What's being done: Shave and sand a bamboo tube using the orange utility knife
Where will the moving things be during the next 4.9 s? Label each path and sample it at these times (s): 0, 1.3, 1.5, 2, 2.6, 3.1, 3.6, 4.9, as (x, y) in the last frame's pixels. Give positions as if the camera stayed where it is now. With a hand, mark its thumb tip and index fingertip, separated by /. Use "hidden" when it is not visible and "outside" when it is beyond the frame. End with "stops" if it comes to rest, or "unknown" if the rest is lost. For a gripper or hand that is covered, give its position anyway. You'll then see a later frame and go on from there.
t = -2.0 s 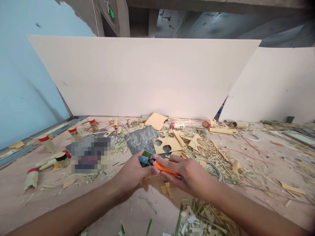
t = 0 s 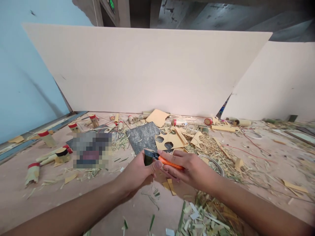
orange utility knife: (164, 161) (164, 163) (163, 162) (164, 159) (163, 159) (163, 162) (165, 156) (171, 151)
left hand: (164, 161)/(158, 158) (165, 160)/(156, 165) (163, 156)/(154, 163) (164, 159)/(155, 164) (163, 154)/(153, 162) (164, 161)/(157, 165) (163, 153)/(153, 161) (161, 153)/(155, 161)
right hand: (167, 168)/(157, 152) (165, 169)/(157, 154) (165, 167)/(157, 152) (165, 166)/(157, 150) (165, 165)/(158, 150) (164, 169)/(156, 153) (164, 163)/(158, 148) (167, 155)/(163, 147)

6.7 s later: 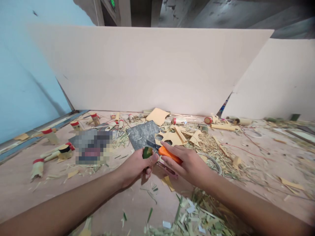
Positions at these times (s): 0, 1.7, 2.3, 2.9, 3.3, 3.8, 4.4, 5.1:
orange utility knife: (165, 152) (165, 172) (163, 154) (166, 154) (160, 145) (161, 150) (157, 156) (158, 156)
left hand: (161, 154)/(152, 160) (159, 155)/(149, 164) (160, 153)/(152, 158) (154, 147)/(150, 152) (156, 149)/(150, 153) (159, 152)/(152, 157) (159, 152)/(151, 157) (159, 154)/(151, 155)
right hand: (164, 157)/(160, 143) (197, 133)/(200, 133) (160, 160)/(162, 158) (165, 142)/(161, 154) (158, 153)/(156, 153) (160, 155)/(159, 150) (159, 162)/(153, 148) (160, 162)/(153, 148)

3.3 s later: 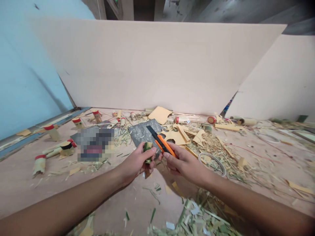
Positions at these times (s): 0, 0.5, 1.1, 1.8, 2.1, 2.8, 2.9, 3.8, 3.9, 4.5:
orange utility knife: (163, 144) (164, 149) (160, 156) (161, 156) (162, 154) (160, 156) (163, 151) (163, 152) (164, 146) (167, 143)
left hand: (159, 148)/(153, 152) (163, 151)/(155, 157) (163, 151)/(154, 156) (163, 154)/(154, 154) (162, 149)/(152, 155) (163, 151)/(151, 155) (161, 147)/(150, 155) (162, 146)/(152, 155) (159, 142)/(151, 152) (160, 150)/(155, 153)
right hand: (162, 153)/(159, 152) (163, 154)/(162, 149) (162, 161)/(156, 147) (164, 162)/(156, 147) (164, 159)/(158, 144) (163, 161)/(157, 146) (163, 158)/(160, 143) (162, 156)/(159, 143) (163, 151)/(161, 139) (166, 147)/(162, 137)

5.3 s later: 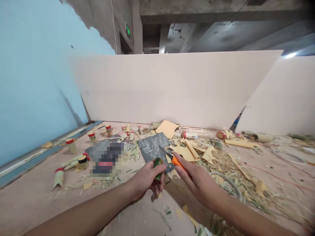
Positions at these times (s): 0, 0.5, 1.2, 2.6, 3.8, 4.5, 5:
orange utility knife: (176, 162) (175, 164) (170, 176) (172, 168) (172, 166) (171, 174) (173, 167)
left hand: (169, 165)/(163, 174) (171, 171)/(165, 172) (172, 173)/(165, 171) (171, 167)/(160, 173) (169, 163)/(160, 171) (172, 172)/(164, 170) (169, 163)/(161, 169)
right hand: (176, 168)/(171, 152) (175, 169)/(170, 154) (172, 182)/(164, 165) (173, 174)/(168, 159) (172, 173)/(168, 158) (171, 180)/(164, 165) (172, 172)/(168, 158)

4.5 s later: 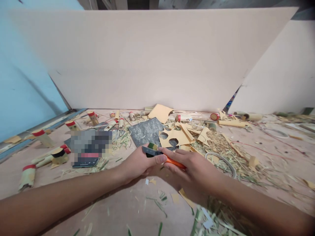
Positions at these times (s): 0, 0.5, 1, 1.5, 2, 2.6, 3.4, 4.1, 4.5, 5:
orange utility knife: (166, 159) (168, 151) (165, 159) (169, 152) (165, 158) (165, 158) (165, 158) (168, 152) (170, 149) (165, 159)
left hand: (168, 157)/(158, 155) (164, 148)/(155, 155) (168, 156)/(158, 157) (165, 151)/(157, 159) (168, 155)/(158, 156) (167, 153)/(158, 157) (167, 154)/(156, 159) (165, 148)/(156, 156) (165, 151)/(158, 154) (169, 157)/(159, 156)
right hand: (167, 165)/(159, 150) (168, 157)/(163, 143) (168, 164)/(160, 148) (169, 158)/(163, 143) (167, 162)/(160, 147) (167, 163)/(159, 147) (166, 163)/(159, 147) (169, 157)/(164, 142) (171, 155)/(165, 139) (167, 166)/(160, 150)

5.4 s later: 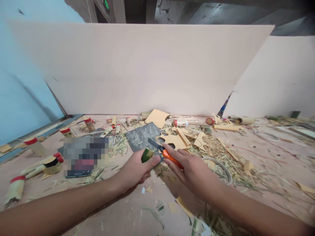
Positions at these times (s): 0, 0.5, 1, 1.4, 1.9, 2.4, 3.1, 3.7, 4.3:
orange utility knife: (167, 155) (160, 166) (166, 153) (160, 165) (169, 148) (160, 165) (167, 154) (158, 167) (167, 149)
left hand: (162, 155)/(152, 161) (164, 164)/(157, 160) (159, 155)/(154, 160) (163, 166)/(155, 161) (160, 151)/(150, 160) (165, 167)/(155, 162) (162, 159)/(155, 162) (164, 172)/(155, 162) (161, 155)/(151, 160)
right hand: (167, 160)/(162, 146) (162, 172)/(155, 156) (167, 158)/(162, 144) (162, 172)/(154, 155) (169, 156)/(166, 143) (162, 172)/(154, 156) (167, 160)/(161, 145) (163, 174)/(153, 157) (168, 155)/(163, 141)

